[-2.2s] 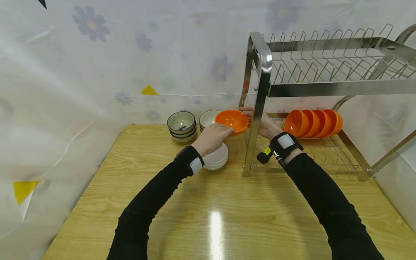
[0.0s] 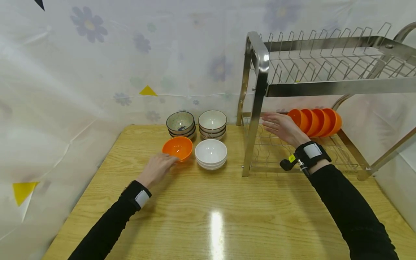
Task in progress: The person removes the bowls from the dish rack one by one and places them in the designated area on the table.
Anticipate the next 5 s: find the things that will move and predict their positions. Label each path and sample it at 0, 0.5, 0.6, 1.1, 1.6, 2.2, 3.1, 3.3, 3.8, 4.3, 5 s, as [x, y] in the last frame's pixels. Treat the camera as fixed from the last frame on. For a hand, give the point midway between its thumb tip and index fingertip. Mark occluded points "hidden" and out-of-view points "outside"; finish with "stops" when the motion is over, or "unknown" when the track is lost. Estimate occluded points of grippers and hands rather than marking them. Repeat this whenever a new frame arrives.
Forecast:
orange bowl: [298, 121] [298, 121] [298, 121] [298, 121] [298, 121] [298, 121] [291, 123] [291, 123] [290, 122] [286, 120] [281, 118]
left hand: [179, 165] [178, 168] [179, 169] [179, 169] [180, 170] [186, 164] [192, 164] stops
right hand: [268, 114] [270, 114] [270, 115] [271, 115] [282, 111] [297, 112] [296, 116] [296, 116] [292, 115] [292, 112] [294, 109]

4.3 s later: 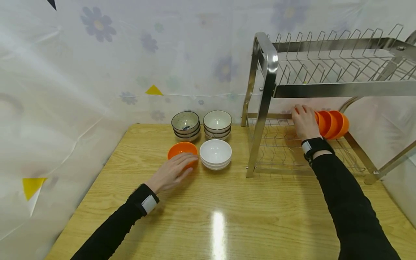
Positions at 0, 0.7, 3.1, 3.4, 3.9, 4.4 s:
orange bowl: [293, 121] [288, 119] [241, 133] [239, 133] [229, 132] [210, 128]
right hand: [298, 113] [300, 110] [246, 125] [244, 125] [247, 121] [254, 121]

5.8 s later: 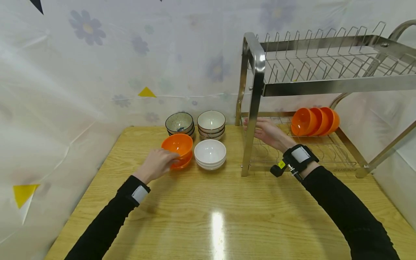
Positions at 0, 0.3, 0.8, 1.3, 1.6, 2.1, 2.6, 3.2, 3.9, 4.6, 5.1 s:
left hand: [180, 162] [181, 165] [182, 167] [182, 168] [181, 168] [183, 165] [186, 159] [188, 157] stops
right hand: [250, 120] [250, 120] [250, 121] [251, 122] [252, 122] [256, 122] [270, 119] [297, 115] [302, 119] [305, 117] [304, 113]

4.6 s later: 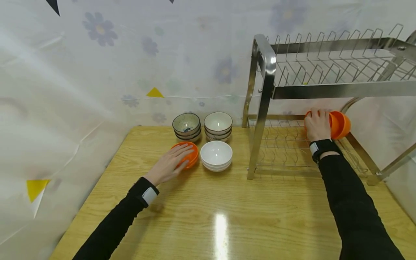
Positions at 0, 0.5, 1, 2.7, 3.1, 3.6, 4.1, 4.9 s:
orange bowl: [308, 123] [307, 120] hidden [235, 137] [233, 139] [228, 138] [217, 137] [192, 137]
left hand: [194, 156] [195, 156] [199, 153] [237, 150] [233, 156] [228, 155] [218, 154] [195, 154]

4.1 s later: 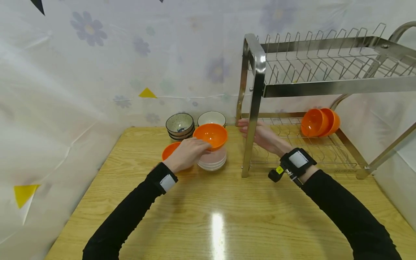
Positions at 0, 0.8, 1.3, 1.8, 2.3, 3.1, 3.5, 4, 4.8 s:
orange bowl: [211, 136] [186, 137] [179, 144] [178, 149] stops
left hand: [212, 153] [189, 154] [182, 159] [182, 163] [181, 164] [181, 166] [181, 166] [182, 164] [185, 159]
right hand: [243, 123] [254, 123] [258, 124] [259, 125] [259, 126] [280, 116] [301, 116] [317, 115] [319, 117]

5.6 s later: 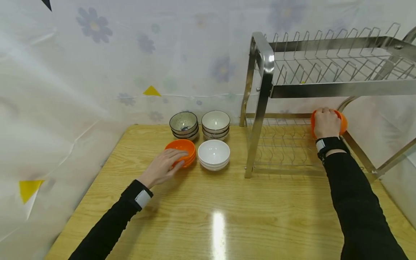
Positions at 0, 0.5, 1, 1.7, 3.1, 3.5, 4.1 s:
orange bowl: [316, 123] [316, 118] [299, 123] [275, 131] [240, 136] [236, 137] [231, 137]
left hand: [188, 159] [189, 159] [193, 158] [200, 153] [236, 147] [235, 150] [227, 152]
right hand: [324, 118] [325, 110] [312, 113] [286, 122] unknown

